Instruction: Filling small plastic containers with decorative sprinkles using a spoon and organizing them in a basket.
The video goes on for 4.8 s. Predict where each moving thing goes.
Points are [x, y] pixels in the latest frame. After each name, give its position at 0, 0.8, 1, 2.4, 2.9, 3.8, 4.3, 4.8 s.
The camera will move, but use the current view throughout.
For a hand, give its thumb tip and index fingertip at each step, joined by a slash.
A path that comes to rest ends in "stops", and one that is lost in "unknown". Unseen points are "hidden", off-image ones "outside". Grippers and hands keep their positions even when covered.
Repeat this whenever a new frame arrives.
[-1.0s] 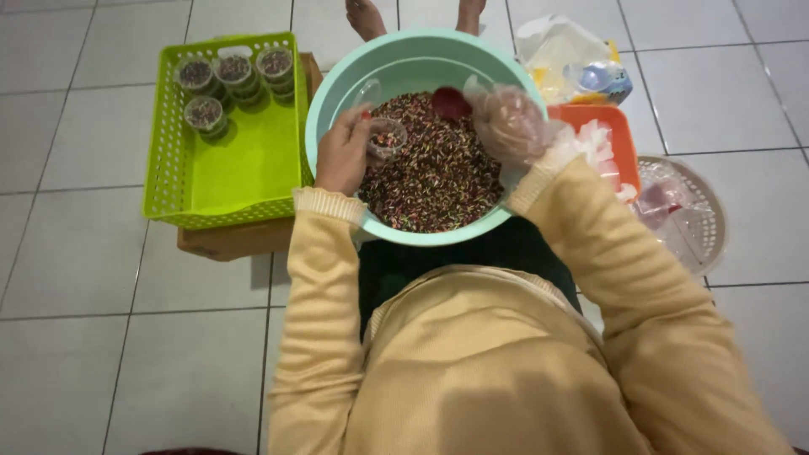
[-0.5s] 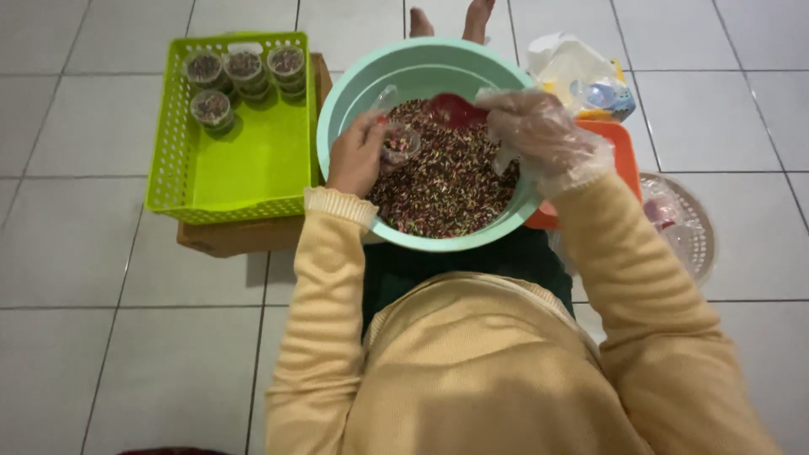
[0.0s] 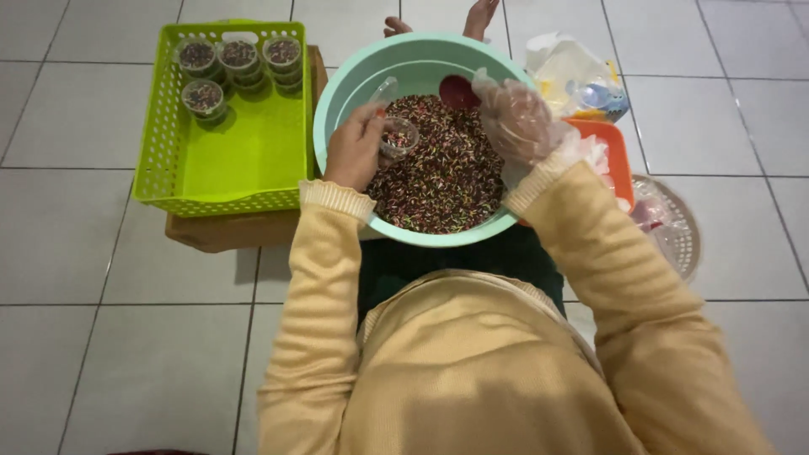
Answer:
dark red spoon: [460, 94] [453, 110] [422, 108] [452, 121] [424, 100] [421, 109] [445, 114] [427, 105]
right hand: [508, 88]/[499, 97] [480, 118]/[469, 114] [455, 143]/[435, 145] [481, 129]/[460, 121] [473, 122]/[457, 124] [465, 114]/[435, 108] [465, 111]/[457, 121] [473, 121]/[455, 113]

